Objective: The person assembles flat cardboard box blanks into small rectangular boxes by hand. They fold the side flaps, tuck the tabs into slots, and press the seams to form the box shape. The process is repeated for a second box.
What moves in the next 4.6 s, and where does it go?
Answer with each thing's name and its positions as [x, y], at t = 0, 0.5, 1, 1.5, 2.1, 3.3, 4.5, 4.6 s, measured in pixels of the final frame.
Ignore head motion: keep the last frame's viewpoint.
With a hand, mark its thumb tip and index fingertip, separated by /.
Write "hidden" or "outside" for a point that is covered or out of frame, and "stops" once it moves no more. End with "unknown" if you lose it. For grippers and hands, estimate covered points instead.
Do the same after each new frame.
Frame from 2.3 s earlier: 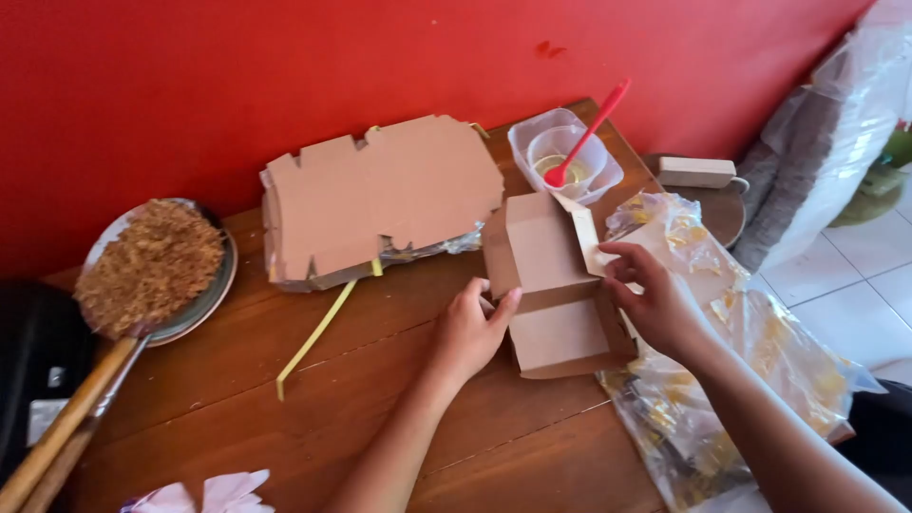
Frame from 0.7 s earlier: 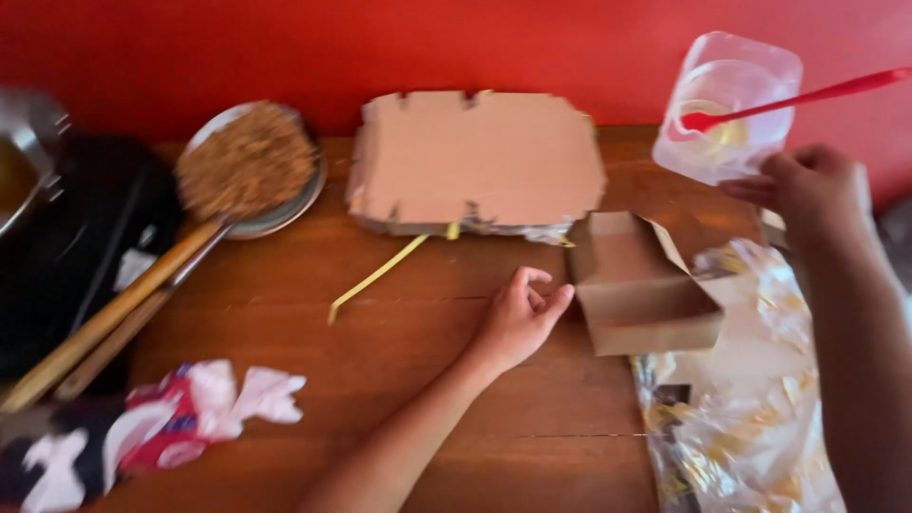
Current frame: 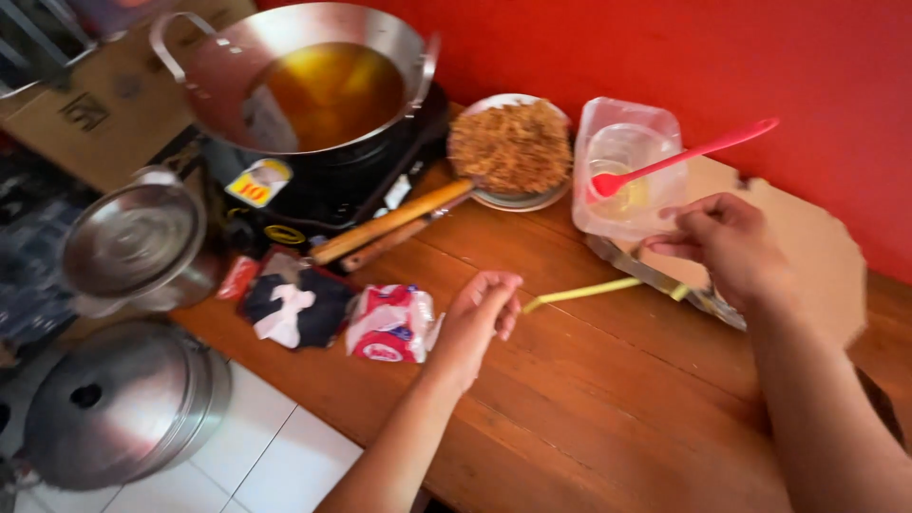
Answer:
clear plastic container with oil cup and red brush: [628, 168] [511, 119] [492, 167] [357, 303] [176, 449] outside outside outside
left hand: [513, 282]/[518, 285] [372, 269]/[381, 263] [274, 324]/[269, 315] [265, 406]/[292, 358] outside/[149, 501] outside outside outside
right hand: [683, 213]/[685, 218] [570, 143]/[564, 144] [559, 192]/[556, 192] [443, 309]/[437, 307] [299, 400]/[289, 400] outside outside outside

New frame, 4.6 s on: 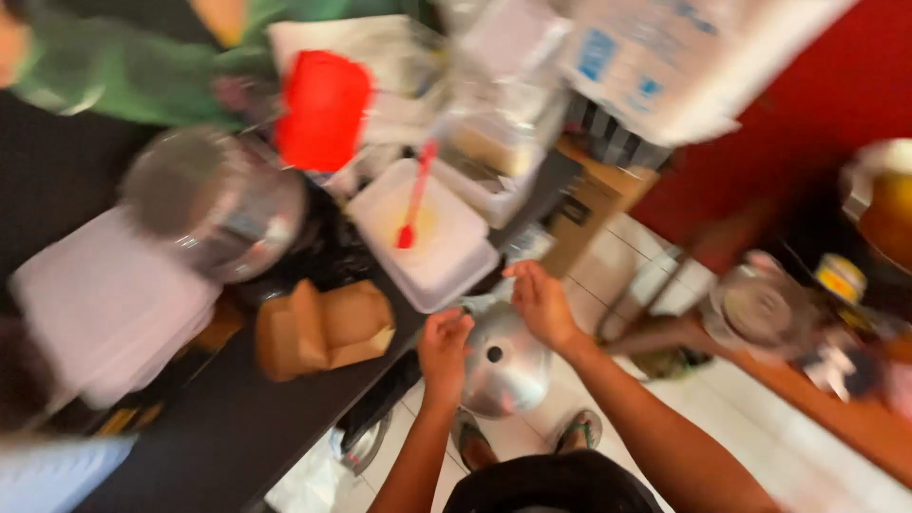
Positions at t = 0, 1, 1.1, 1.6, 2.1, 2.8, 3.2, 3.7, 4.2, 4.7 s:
left hand: [467, 316]/[458, 312] outside outside outside outside outside outside outside outside outside
right hand: [522, 272]/[509, 274] outside outside outside outside outside outside outside outside outside

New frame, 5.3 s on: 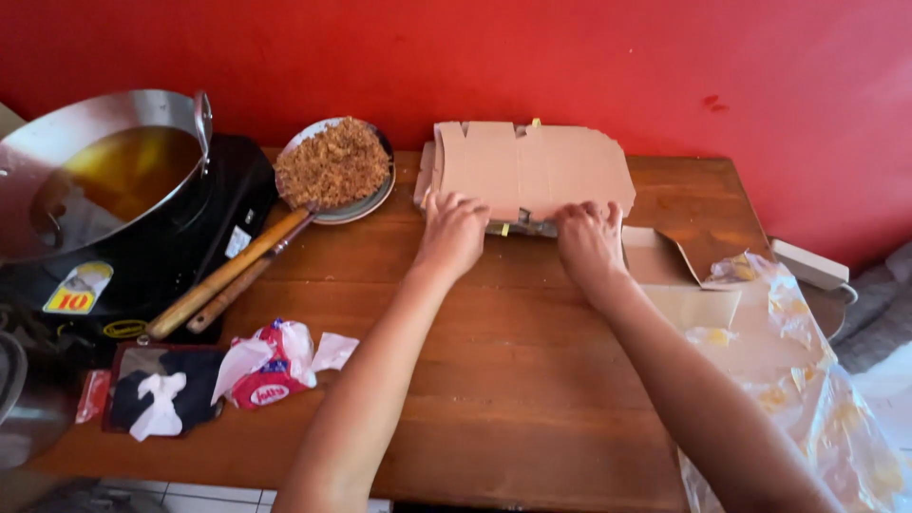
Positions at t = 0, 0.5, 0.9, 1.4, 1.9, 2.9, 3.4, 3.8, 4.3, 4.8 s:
folded cardboard box: [673, 278] [673, 278] [673, 278] [673, 278] [673, 278] [648, 292] [745, 289] [674, 218] [657, 251] [657, 251]
flat cardboard box blank: [530, 171] [520, 296] [518, 348] [495, 364] [494, 362] [507, 362] [504, 359] [510, 358] [508, 358] [500, 350]
flat cardboard box blank: hidden [480, 217] [480, 217] [494, 246] [487, 227] [526, 204] stops
left hand: [486, 222]/[491, 219] [446, 354]/[453, 360] [483, 429]/[466, 397] [409, 257]/[396, 254] [398, 248]/[394, 241] [452, 432]/[442, 406] [446, 420]/[468, 410] [454, 422]/[470, 412] [455, 428]/[473, 415] [434, 405]/[439, 389]
right hand: [566, 230]/[559, 225] [570, 368]/[567, 367] [542, 424]/[551, 425] [516, 358]/[525, 347] [505, 309]/[511, 263] [634, 373]/[635, 341] [694, 325]/[685, 331] [674, 266]/[659, 265] [741, 259]/[720, 220] [471, 423]/[470, 399]

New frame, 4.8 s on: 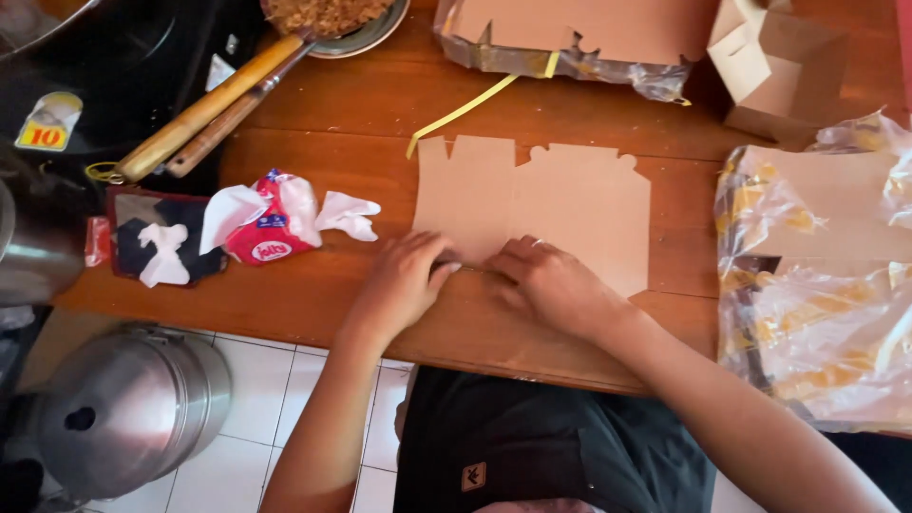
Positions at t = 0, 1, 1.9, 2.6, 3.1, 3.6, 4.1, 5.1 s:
flat cardboard box blank: [530, 217] [522, 212] [522, 213] [530, 219] [522, 237] [556, 213] [535, 227] [527, 237]
left hand: [451, 270]/[457, 254] [472, 272]/[490, 248] [517, 304]/[515, 267] [538, 268]/[552, 251] [526, 308]/[542, 269] [589, 315]/[581, 268] [604, 344]/[572, 286] [589, 284]/[591, 277]
right hand: [490, 291]/[491, 266] [516, 303]/[519, 235] [531, 267]/[534, 238] [578, 314]/[585, 265] [591, 304]/[591, 301] [591, 293]/[613, 292] [585, 287]/[613, 236] [628, 317]/[626, 301]

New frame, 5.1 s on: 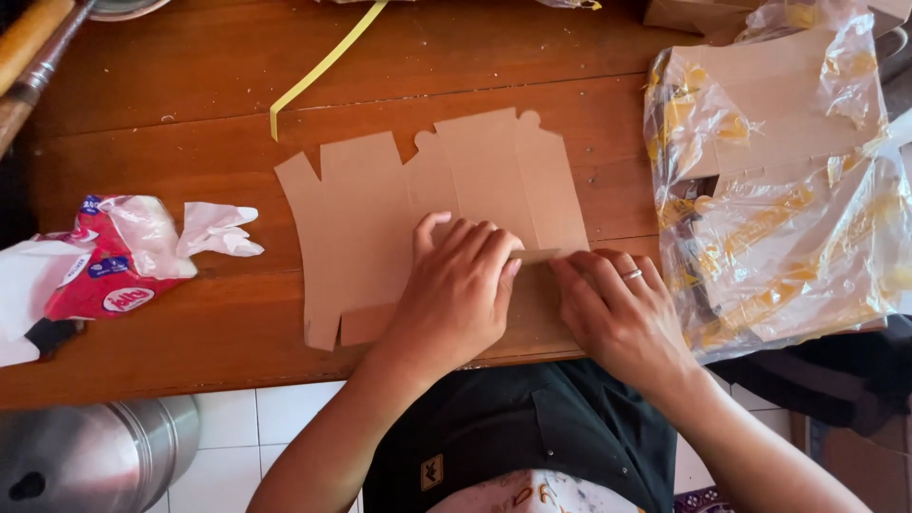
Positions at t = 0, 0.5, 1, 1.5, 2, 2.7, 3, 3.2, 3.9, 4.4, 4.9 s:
left hand: [514, 265]/[516, 255] [552, 326]/[537, 274] [555, 312]/[547, 258] [564, 316]/[540, 261] [548, 301]/[542, 262] [551, 303]/[542, 263] [552, 302]/[540, 268] [553, 301]/[539, 267] [552, 309]/[539, 261] stops
right hand: [565, 289]/[560, 271] [559, 266]/[562, 230] [587, 277]/[595, 210] [561, 153]/[556, 112] [548, 165]/[562, 118] [552, 146]/[561, 111] [555, 152]/[563, 137] [558, 166]/[556, 165] [514, 153]/[514, 101] [502, 158]/[515, 133] [478, 210]/[488, 163]

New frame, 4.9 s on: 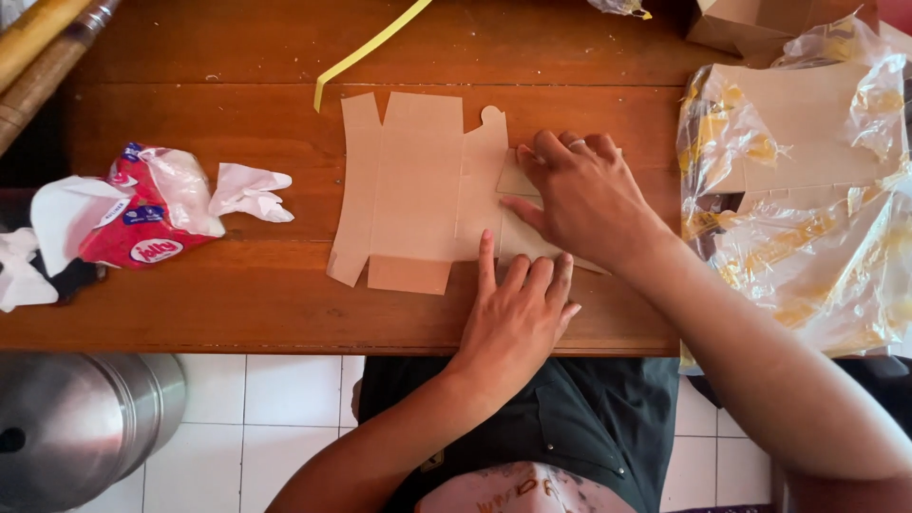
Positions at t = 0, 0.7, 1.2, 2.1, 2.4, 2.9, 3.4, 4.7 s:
flat cardboard box blank: [463, 197] [465, 196] [458, 200] [466, 214] [468, 218] [479, 221] [482, 222] [501, 214]
left hand: [573, 305]/[565, 260] [573, 309]/[565, 254] [573, 304]/[562, 271] [430, 314]/[403, 274] [416, 303]/[403, 272] [412, 305]/[403, 270] [401, 282]/[399, 274] [369, 287]/[367, 282]
right hand: [512, 203]/[526, 158] [486, 146]/[493, 97] [458, 189]/[473, 145] [441, 159]/[445, 117] [445, 154]/[436, 127] [418, 194]/[401, 159] [415, 215]/[401, 185] [464, 279]/[466, 265]

